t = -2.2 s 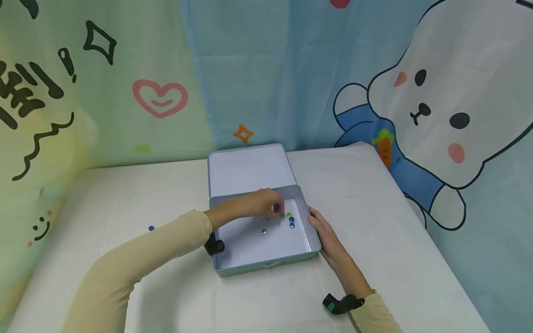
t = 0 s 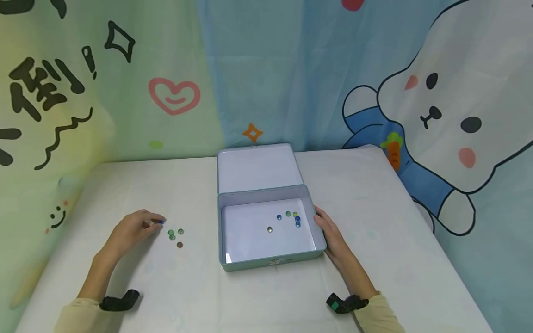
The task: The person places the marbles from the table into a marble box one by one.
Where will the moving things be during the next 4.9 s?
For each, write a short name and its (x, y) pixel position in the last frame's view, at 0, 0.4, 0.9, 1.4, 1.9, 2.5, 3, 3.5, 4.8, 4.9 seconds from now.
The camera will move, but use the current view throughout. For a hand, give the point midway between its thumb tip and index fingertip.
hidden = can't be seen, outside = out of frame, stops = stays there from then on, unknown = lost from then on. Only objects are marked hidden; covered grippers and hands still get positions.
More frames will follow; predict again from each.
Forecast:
blue glass marble: (161, 222) (160, 219) (178, 208) (238, 189) (271, 201) hidden hidden (273, 215) stops
left hand: (172, 223) (170, 220) (188, 210) (246, 195) (277, 206) (280, 213) (278, 212) (217, 201) (194, 245) (195, 243)

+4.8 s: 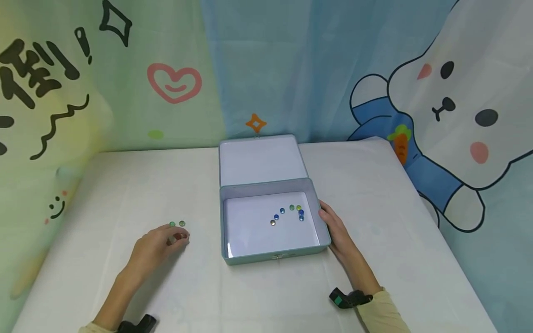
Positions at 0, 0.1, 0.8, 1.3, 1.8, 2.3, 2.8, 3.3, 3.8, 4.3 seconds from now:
red glass marble: (187, 237) (187, 232) (254, 189) (284, 194) (281, 201) (278, 208) stops
left hand: (196, 237) (197, 235) (261, 195) (291, 196) (277, 212) (274, 190) (174, 208) (181, 229) (186, 233) (186, 234)

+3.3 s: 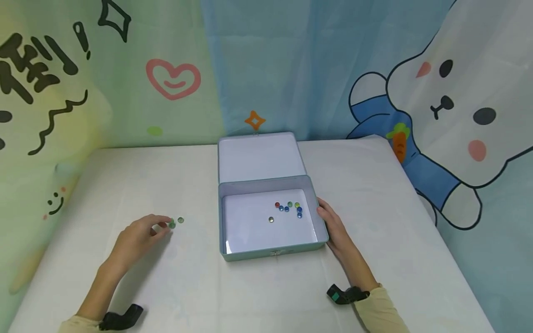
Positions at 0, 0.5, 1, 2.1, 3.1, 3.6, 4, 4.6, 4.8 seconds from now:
green glass marble: (172, 226) (174, 228) (174, 229) (226, 187) (250, 200) (264, 208) stops
left hand: (179, 225) (184, 229) (185, 231) (234, 191) (272, 202) (272, 196) (224, 188) (176, 219) (180, 221)

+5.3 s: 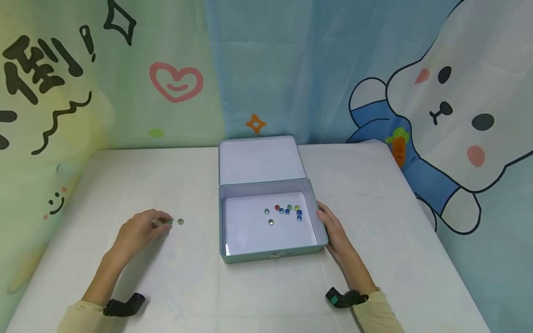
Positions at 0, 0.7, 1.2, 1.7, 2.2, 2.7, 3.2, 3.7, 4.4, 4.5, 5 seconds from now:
green glass marble: (169, 222) (191, 212) (230, 184) (279, 177) (277, 199) (277, 205) (277, 216) stops
left hand: (180, 222) (200, 213) (237, 187) (283, 179) (280, 201) (273, 211) (263, 191) (189, 211) (191, 223) stops

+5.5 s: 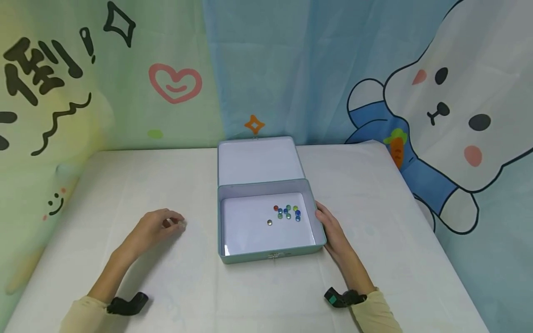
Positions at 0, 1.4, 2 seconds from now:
green glass marble: (182, 222) (287, 195) (286, 204)
left hand: (191, 223) (293, 196) (292, 204)

